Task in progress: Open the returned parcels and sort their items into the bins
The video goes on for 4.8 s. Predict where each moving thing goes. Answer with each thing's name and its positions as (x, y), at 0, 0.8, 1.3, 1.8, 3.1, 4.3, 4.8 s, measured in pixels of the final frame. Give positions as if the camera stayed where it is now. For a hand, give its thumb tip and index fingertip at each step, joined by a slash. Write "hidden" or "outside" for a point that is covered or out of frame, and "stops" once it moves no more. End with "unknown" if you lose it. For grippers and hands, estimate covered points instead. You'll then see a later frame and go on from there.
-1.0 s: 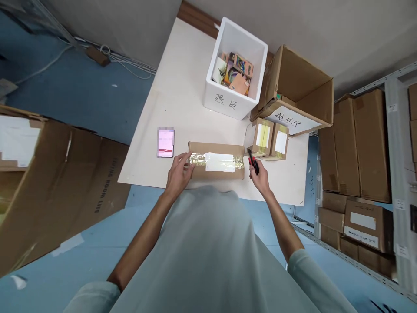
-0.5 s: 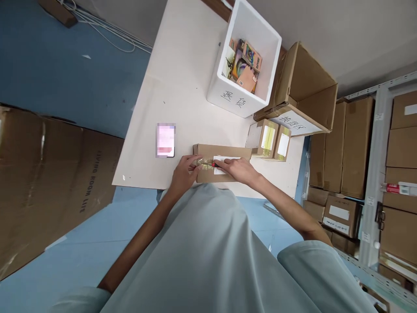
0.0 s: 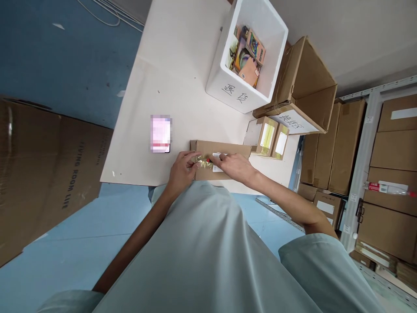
long taped cardboard parcel: (220, 160) (223, 159) (222, 158) (222, 159) (226, 163) (241, 167) (239, 167)
red and black utility knife: (216, 159) (255, 162) (253, 161) (255, 162) (256, 168) (228, 178) (224, 181)
left hand: (199, 163)/(201, 154) (202, 160)/(199, 152) (206, 158)/(198, 151) (206, 158)/(198, 151) (196, 170)/(197, 157) (227, 159)/(228, 151) (225, 159)/(227, 151)
right hand: (226, 163)/(210, 156) (266, 163)/(257, 161) (264, 163)/(250, 159) (267, 164)/(257, 164) (256, 171)/(249, 166) (231, 187)/(230, 170) (231, 194)/(229, 176)

